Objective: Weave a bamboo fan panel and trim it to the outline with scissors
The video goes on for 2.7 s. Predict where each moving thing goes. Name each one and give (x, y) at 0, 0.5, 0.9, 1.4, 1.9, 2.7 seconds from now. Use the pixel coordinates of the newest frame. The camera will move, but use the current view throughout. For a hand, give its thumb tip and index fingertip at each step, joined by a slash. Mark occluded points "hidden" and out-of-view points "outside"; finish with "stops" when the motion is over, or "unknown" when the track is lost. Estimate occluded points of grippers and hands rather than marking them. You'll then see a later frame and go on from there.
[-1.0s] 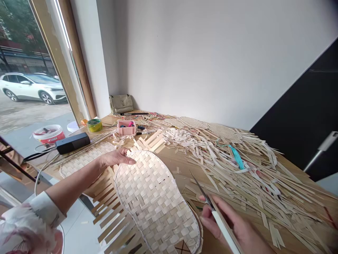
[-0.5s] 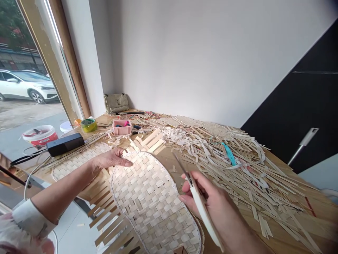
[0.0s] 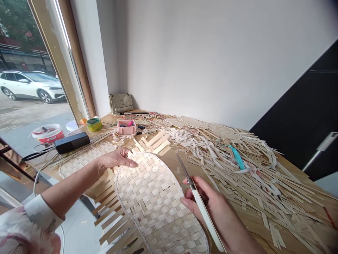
woven bamboo fan panel: (155, 202) (156, 203) (150, 196) (145, 185) (145, 183) (149, 195)
white-handled scissors: (198, 199) (198, 197) (210, 197) (210, 213) (203, 213) (215, 208)
left hand: (136, 167)/(135, 164) (137, 168)/(135, 168) (134, 162)/(134, 160) (130, 156)/(128, 154) (130, 154)/(127, 155) (130, 158)/(131, 158)
right hand: (182, 198)/(181, 188) (182, 198)/(181, 188) (191, 198)/(192, 186) (193, 221)/(193, 203) (188, 209)/(189, 198) (200, 206)/(197, 197)

